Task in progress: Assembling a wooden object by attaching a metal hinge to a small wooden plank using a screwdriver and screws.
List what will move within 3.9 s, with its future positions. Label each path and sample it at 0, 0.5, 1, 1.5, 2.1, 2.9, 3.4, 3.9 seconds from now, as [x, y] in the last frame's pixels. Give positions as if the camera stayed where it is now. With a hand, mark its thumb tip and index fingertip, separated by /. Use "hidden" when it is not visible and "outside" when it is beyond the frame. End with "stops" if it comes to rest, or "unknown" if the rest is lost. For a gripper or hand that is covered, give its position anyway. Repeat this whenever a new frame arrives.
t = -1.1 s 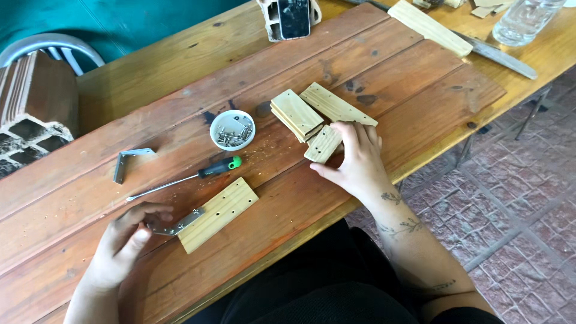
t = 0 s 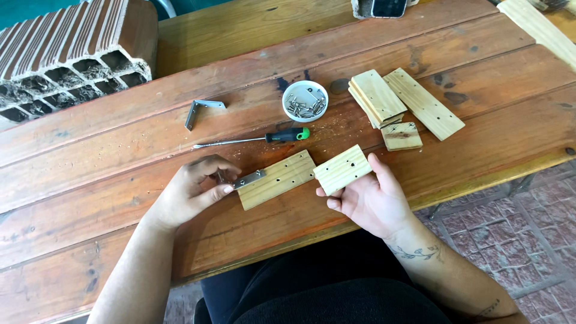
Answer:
small wooden block with drilled holes: [342, 170] [340, 174] [310, 191] [298, 185] [302, 188] [292, 199] [279, 211] [256, 198]
long wooden plank with attached metal bracket: [275, 180] [275, 180] [275, 180] [275, 180] [275, 180] [276, 178] [224, 151] [166, 137]
left hand: [233, 187]/[239, 172] [214, 178]/[237, 167] [194, 179]/[226, 165] [198, 177]/[226, 168] [238, 169]/[241, 171] [275, 197]/[276, 159] [236, 168]/[236, 138] [187, 157]/[174, 122]
right hand: [372, 154]/[336, 166] [370, 165]/[334, 161] [310, 230]/[310, 181] [291, 210]/[301, 171] [298, 210]/[305, 176] [289, 223]/[288, 181] [285, 235]/[271, 196] [283, 212]/[254, 199]

